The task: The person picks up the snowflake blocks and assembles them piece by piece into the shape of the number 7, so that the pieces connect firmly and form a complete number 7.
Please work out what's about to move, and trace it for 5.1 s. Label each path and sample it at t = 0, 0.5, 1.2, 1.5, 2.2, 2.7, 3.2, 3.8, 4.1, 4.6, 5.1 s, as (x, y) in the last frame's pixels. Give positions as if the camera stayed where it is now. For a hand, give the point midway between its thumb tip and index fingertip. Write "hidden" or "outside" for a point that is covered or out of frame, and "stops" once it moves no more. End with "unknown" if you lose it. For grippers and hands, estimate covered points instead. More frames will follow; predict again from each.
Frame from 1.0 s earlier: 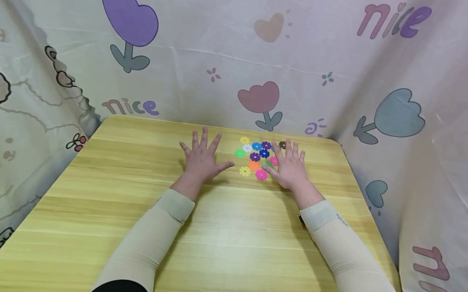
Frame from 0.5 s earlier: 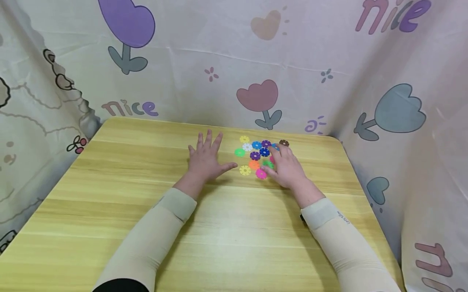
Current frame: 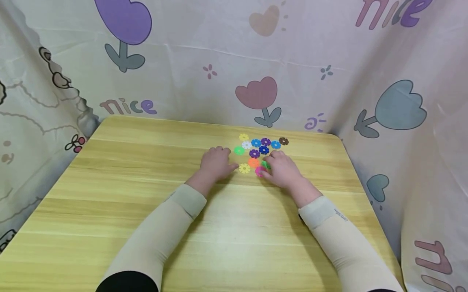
left hand: (229, 159) (236, 168) (238, 172) (236, 172) (235, 173) (234, 173) (232, 171) (231, 167) stops

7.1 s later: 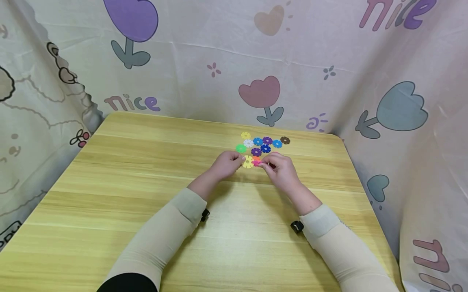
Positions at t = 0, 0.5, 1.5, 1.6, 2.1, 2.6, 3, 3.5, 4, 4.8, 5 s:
magenta snowflake block: (257, 163) (256, 164) (254, 163) (254, 163) (252, 167) (251, 171) (252, 172) stops
left hand: (238, 163) (236, 164) (234, 165) (235, 165) (241, 164) (246, 173) (245, 172) (243, 172) stops
right hand: (256, 165) (255, 165) (251, 166) (252, 166) (252, 170) (250, 174) (251, 175) (265, 163) stops

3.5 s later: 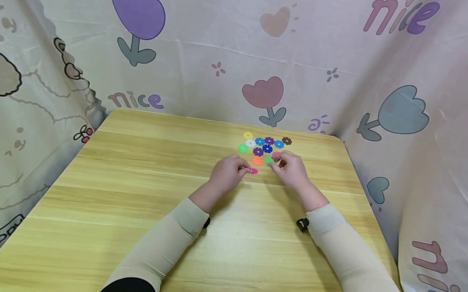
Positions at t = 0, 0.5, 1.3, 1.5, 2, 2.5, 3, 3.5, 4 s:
green snowflake block: (268, 161) (268, 161) (270, 160) (270, 161) (270, 161) (270, 160) (270, 163) (270, 167) (264, 170)
right hand: (267, 163) (269, 158) (266, 160) (266, 161) (267, 160) (267, 159) (268, 161) (267, 167) (261, 172)

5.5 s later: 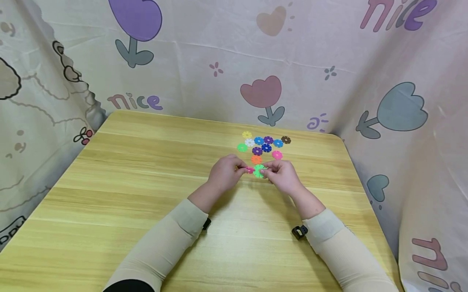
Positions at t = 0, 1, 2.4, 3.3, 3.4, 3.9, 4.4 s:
right hand: (257, 170) (258, 169) (257, 168) (274, 160) (277, 159) (282, 155) (282, 151)

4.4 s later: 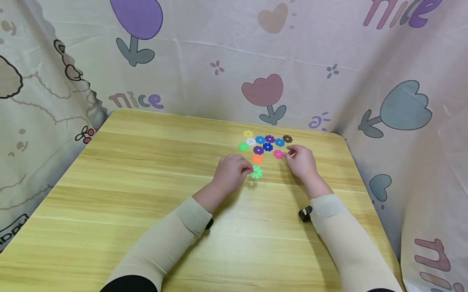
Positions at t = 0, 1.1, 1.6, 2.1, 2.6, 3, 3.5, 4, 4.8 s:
pink snowflake block: (279, 154) (278, 153) (278, 153) (279, 153) (279, 152) (278, 154) (275, 156) (273, 159) (264, 164)
right hand: (283, 150) (276, 151) (275, 152) (277, 152) (277, 151) (277, 152) (274, 154) (272, 158) (264, 164)

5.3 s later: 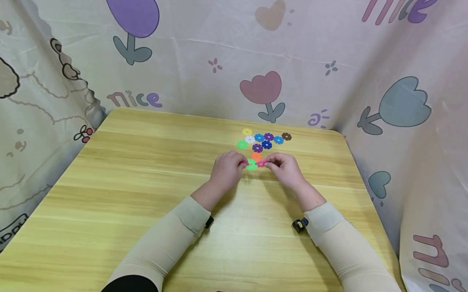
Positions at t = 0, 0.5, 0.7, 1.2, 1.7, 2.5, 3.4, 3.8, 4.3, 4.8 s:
green snowflake block: (252, 165) (252, 164) (252, 163) (253, 164) (253, 164) (241, 168) stops
pink snowflake block: (261, 164) (261, 163) (261, 163) (261, 162) (260, 161) (246, 163) stops
right hand: (261, 163) (261, 163) (260, 163) (260, 163) (259, 162) (253, 161) (253, 155) stops

